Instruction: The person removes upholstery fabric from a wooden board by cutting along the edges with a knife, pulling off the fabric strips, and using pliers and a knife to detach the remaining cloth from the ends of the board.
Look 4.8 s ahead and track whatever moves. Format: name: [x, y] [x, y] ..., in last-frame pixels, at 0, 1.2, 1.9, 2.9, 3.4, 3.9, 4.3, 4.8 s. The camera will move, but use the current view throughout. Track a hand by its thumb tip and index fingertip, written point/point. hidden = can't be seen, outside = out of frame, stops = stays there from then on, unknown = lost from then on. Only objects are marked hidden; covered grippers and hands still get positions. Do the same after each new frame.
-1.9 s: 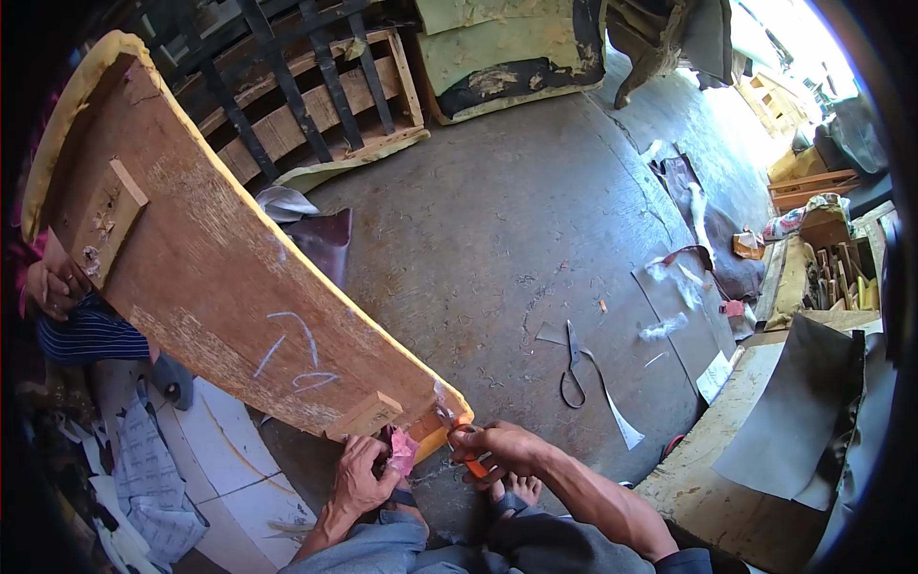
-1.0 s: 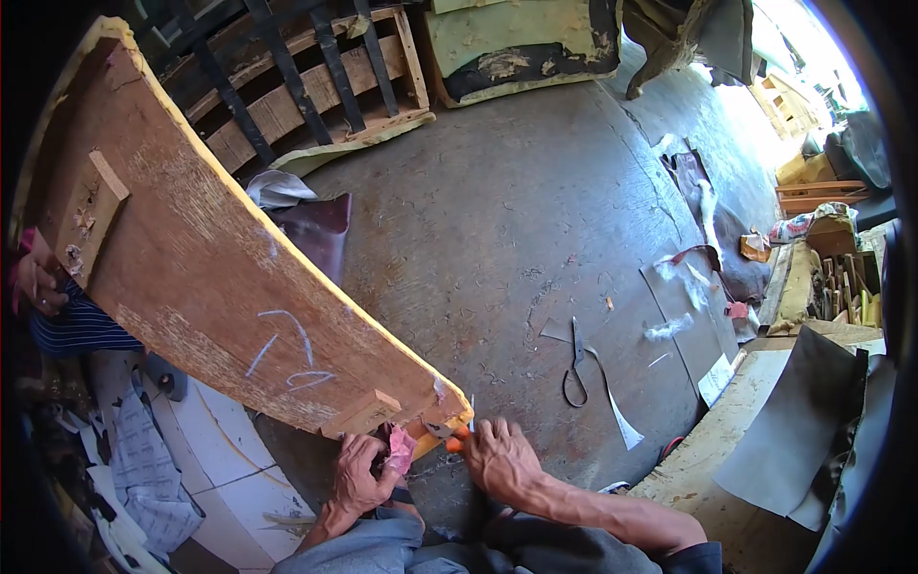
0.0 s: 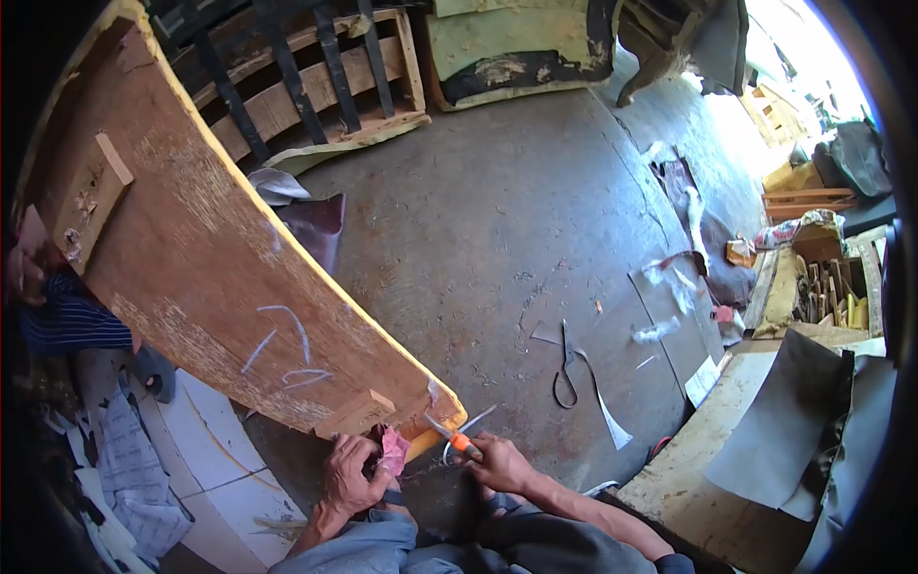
wooden board with foam-padded ends: [215, 265] [234, 258] [250, 256] [250, 248] [185, 262] [247, 343] [303, 418] [317, 398]
orange-handled pliers: [456, 438] [444, 440] [568, 396] [583, 420] stops
crumpled maroon-pink fabric remnant: [392, 451] [403, 452] [434, 450] [418, 423] [442, 398] [470, 369] [437, 358] [401, 326]
thin dark fabric strip: [478, 418] [478, 418] [507, 427] [488, 420] stops
left hand: [388, 459]/[377, 450] [362, 440]/[360, 423] [424, 459]/[430, 428] [190, 320]/[196, 285] [175, 405]/[180, 365] [215, 444]/[212, 396] [268, 471]/[274, 455] [430, 377]/[414, 340]
right hand: [463, 460]/[467, 446] [439, 458]/[446, 447] [558, 422]/[572, 403] [447, 455]/[441, 427] [438, 449]/[457, 395] [484, 398]/[496, 361] [467, 391]/[460, 368] [479, 436]/[476, 422]

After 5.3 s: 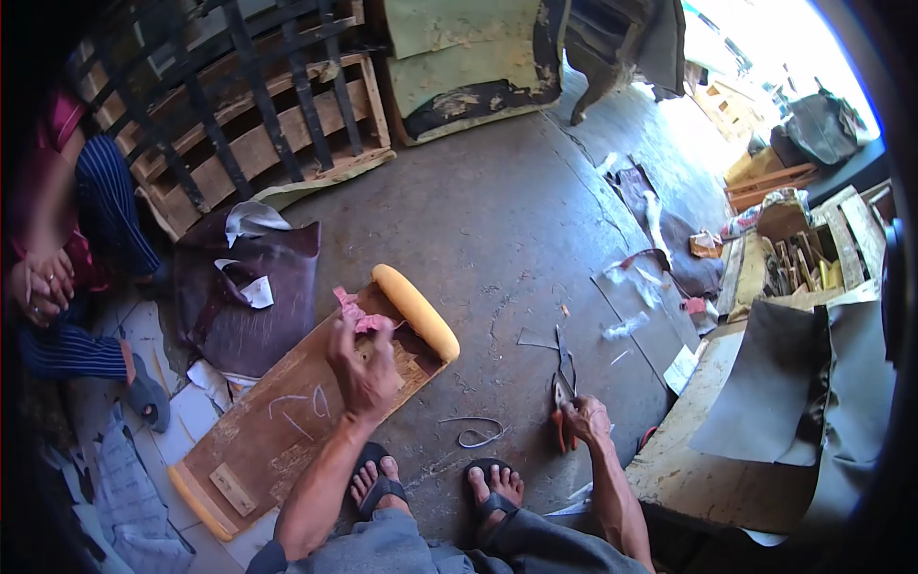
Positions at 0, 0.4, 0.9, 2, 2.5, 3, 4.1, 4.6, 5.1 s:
knife blade with black loop handle: [564, 364] [561, 363] [583, 354] [428, 346] [434, 333] [424, 337] [433, 339] [406, 330] [451, 334]
left hand: [386, 344]/[386, 319] [414, 357]/[409, 333] [399, 341]/[403, 335] [259, 362]/[253, 345] [262, 359]/[256, 342] [263, 361]/[255, 343] [263, 359]/[257, 341] [262, 364]/[258, 347] [260, 368]/[256, 352]
right hand: [563, 399]/[572, 396] [565, 385]/[577, 380] [579, 359]/[571, 364] [438, 361]/[435, 344] [435, 327]/[442, 328] [438, 345]/[433, 335] [450, 344]/[439, 335] [401, 348]/[413, 351] [452, 334]/[455, 334]

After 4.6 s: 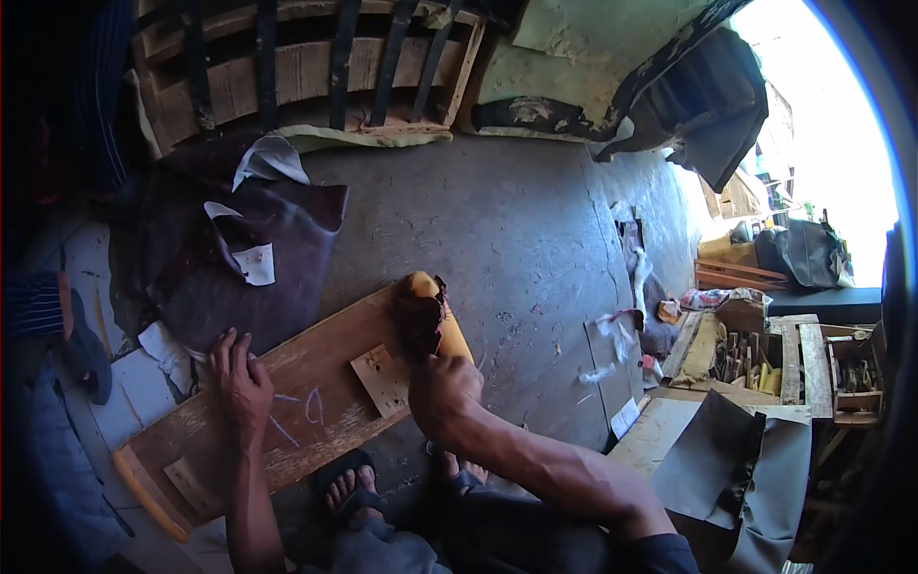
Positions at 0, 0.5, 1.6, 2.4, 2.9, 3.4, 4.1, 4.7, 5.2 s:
knife blade with black loop handle: [435, 353] [471, 362] [471, 388] [473, 380] [470, 370] [472, 383] [480, 380] [474, 374] [477, 395]
crumpled maroon-pink fabric remnant: [423, 316] [423, 316] [414, 328] [421, 332] [420, 344] [416, 348] [415, 346] [417, 350] [401, 349]
left hand: [248, 355]/[245, 332] [244, 359]/[242, 338] [412, 363]/[412, 358] [414, 368]/[415, 361] [414, 373]/[414, 366] [402, 372]/[413, 359] [401, 371]/[409, 363] [407, 372]/[418, 362] [415, 380]/[420, 368]
right hand: [431, 375]/[440, 378] [479, 365]/[474, 361] [482, 399]/[485, 395] [468, 385]/[474, 387] [484, 369]/[477, 364] [483, 395]/[489, 396] [499, 391]/[494, 385] [490, 372]/[486, 370] [504, 404]/[506, 401]

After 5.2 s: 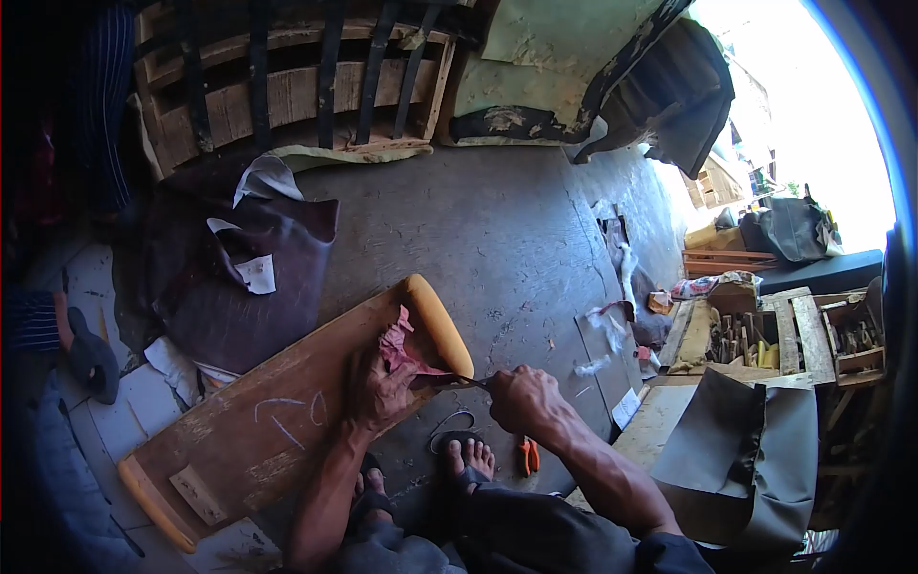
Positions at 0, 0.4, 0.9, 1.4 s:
right hand: [500, 389]/[501, 388] [490, 391]/[492, 393] [502, 393]/[494, 386] [484, 399]/[477, 395]

